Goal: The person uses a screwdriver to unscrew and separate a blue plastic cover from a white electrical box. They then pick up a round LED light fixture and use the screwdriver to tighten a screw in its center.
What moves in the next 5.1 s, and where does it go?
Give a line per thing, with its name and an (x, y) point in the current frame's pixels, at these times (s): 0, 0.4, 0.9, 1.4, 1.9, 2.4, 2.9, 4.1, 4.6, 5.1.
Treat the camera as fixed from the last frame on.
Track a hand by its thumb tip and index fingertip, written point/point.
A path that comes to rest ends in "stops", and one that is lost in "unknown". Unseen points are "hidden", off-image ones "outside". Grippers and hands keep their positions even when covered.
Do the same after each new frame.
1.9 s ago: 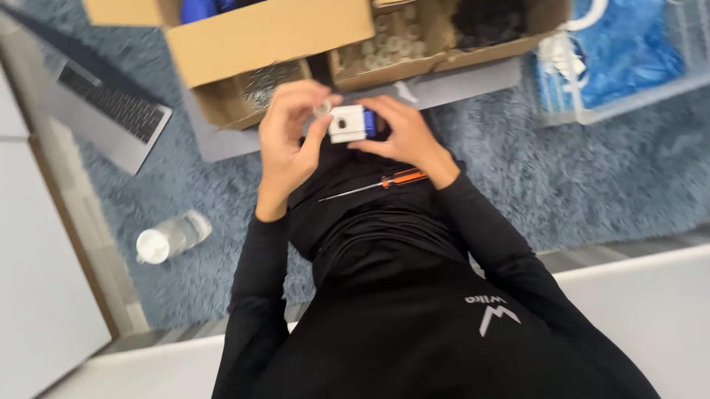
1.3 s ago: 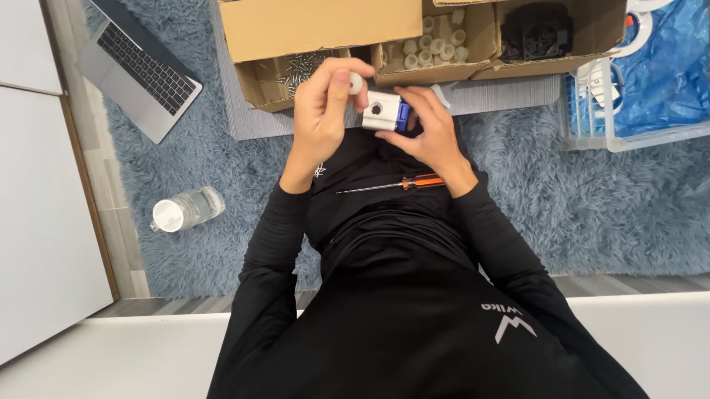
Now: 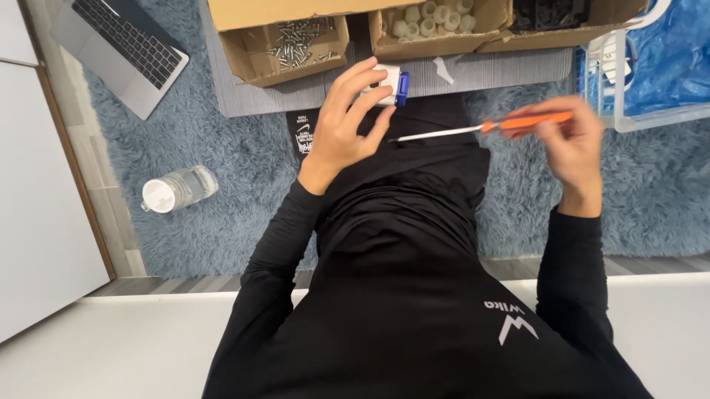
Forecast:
orange-handled screwdriver: (486, 127) (503, 101) (496, 107) (491, 110) (492, 111) (492, 109) (491, 109) (493, 108) (496, 107) (499, 105)
left hand: (391, 102)/(389, 93) (402, 103)/(388, 71) (402, 99)/(391, 72) (406, 100)/(392, 70) (405, 99)/(391, 69) (399, 101)/(392, 66) (395, 102)/(391, 67) (397, 98)/(391, 69) (398, 98)/(392, 68) (398, 95)/(389, 63)
right hand: (535, 118)/(533, 111) (574, 98)/(570, 94) (553, 94)/(549, 103) (518, 124)/(538, 109) (528, 103)/(527, 104) (532, 96)/(521, 106) (533, 101)/(520, 98) (538, 89)/(521, 100) (538, 105)/(529, 90) (527, 117)/(539, 109)

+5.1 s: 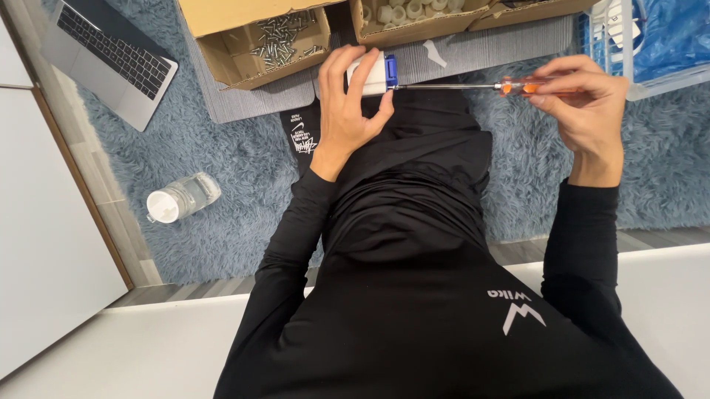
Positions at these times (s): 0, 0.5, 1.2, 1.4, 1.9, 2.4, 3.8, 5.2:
orange-handled screwdriver: (496, 86) (504, 88) (512, 79) (512, 75) (501, 83) (492, 83) (491, 85) (490, 91)
left hand: (388, 86)/(375, 53) (390, 85)/(394, 81) (365, 91)/(351, 83) (390, 95)/(365, 58) (373, 93)/(366, 99) (394, 96)/(376, 82) stops
right hand: (528, 97)/(540, 87) (538, 100)/(550, 94) (561, 84)/(568, 67) (572, 77)/(574, 67) (561, 80)/(561, 69) (547, 77)/(546, 68) (520, 97)/(532, 82) (529, 73)/(520, 85)

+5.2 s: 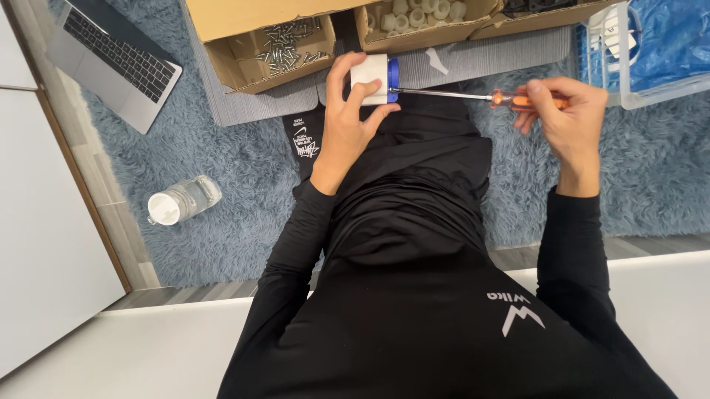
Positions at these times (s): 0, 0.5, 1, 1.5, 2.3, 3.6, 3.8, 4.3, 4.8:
orange-handled screwdriver: (490, 98) (490, 97) (490, 97) (492, 95) (492, 98) (500, 101) (505, 100) (505, 89) (513, 86)
left hand: (397, 101)/(376, 90) (398, 100)/(376, 90) (397, 101)/(376, 90) (397, 101)/(376, 90) (398, 101)/(377, 89) (389, 108)/(389, 90) (379, 104)/(382, 96) (325, 60)/(312, 53) (394, 105)/(363, 55)
right hand: (528, 81)/(519, 93) (534, 78)/(517, 95) (525, 92)/(518, 85) (522, 102)/(530, 78) (531, 85)/(523, 88) (535, 112)/(546, 103) (538, 112)/(548, 101) (544, 106)/(552, 92) (577, 82)/(577, 76)

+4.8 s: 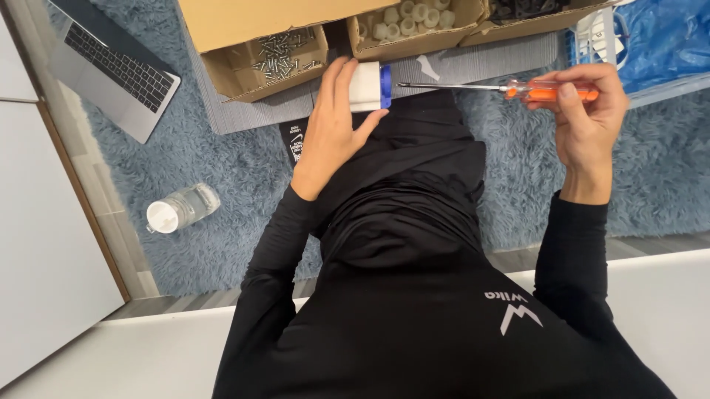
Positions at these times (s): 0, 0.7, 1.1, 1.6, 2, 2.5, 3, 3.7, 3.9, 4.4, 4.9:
orange-handled screwdriver: (501, 89) (489, 98) (483, 102) (481, 102) (479, 106) (478, 102) (479, 107) (480, 105) (480, 106) (482, 99) (476, 105)
left hand: (386, 108)/(354, 61) (384, 104)/(359, 90) (382, 104)/(377, 89) (381, 105)/(382, 92) (385, 102)/(380, 97) (388, 103)/(382, 96) (395, 104)/(383, 97) (398, 104)/(386, 97) stops
right hand: (563, 83)/(563, 77) (545, 94)/(546, 87) (536, 97)/(539, 89) (535, 93)/(530, 88) (511, 107)/(511, 97) (508, 114)/(523, 99) (510, 103)/(503, 94) (512, 102)/(507, 94) (512, 101)/(507, 94) (507, 106)/(512, 90) (513, 94)/(512, 93)

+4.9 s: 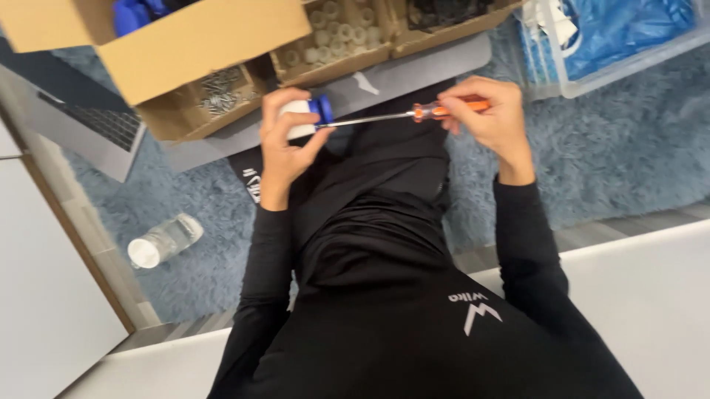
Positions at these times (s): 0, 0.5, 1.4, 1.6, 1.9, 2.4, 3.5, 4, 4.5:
white electrical box with blue cover: (305, 116) (306, 117) (288, 125) (287, 119) (289, 119) stops
left hand: (333, 125)/(317, 119) (333, 122)/(315, 118) (305, 135)/(304, 127) (304, 131)/(301, 121) (306, 130)/(303, 123) (309, 129)/(307, 122) stops
right hand: (445, 99)/(444, 98) (445, 93)/(438, 96) (435, 116)/(436, 92) (442, 82)/(444, 97) (440, 104)/(446, 81) (439, 103)/(447, 87) stops

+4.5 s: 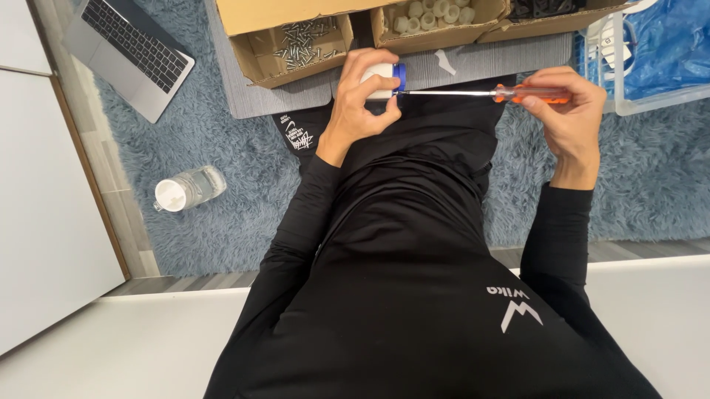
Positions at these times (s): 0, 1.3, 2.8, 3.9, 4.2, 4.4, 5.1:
orange-handled screwdriver: (491, 93) (501, 95) (515, 89) (510, 88) (501, 94) stops
left hand: (393, 95)/(396, 85) (399, 90)/(400, 82) (326, 56)/(335, 61) (401, 98)/(382, 81) (398, 97)/(388, 90) (396, 97)/(394, 87) (400, 96)/(405, 86)
right hand: (521, 98)/(531, 81) (531, 103)/(540, 95) (559, 89)/(556, 82) (566, 87)/(567, 80) (552, 91)/(555, 84) (549, 91)/(553, 83) (542, 77)/(543, 84)

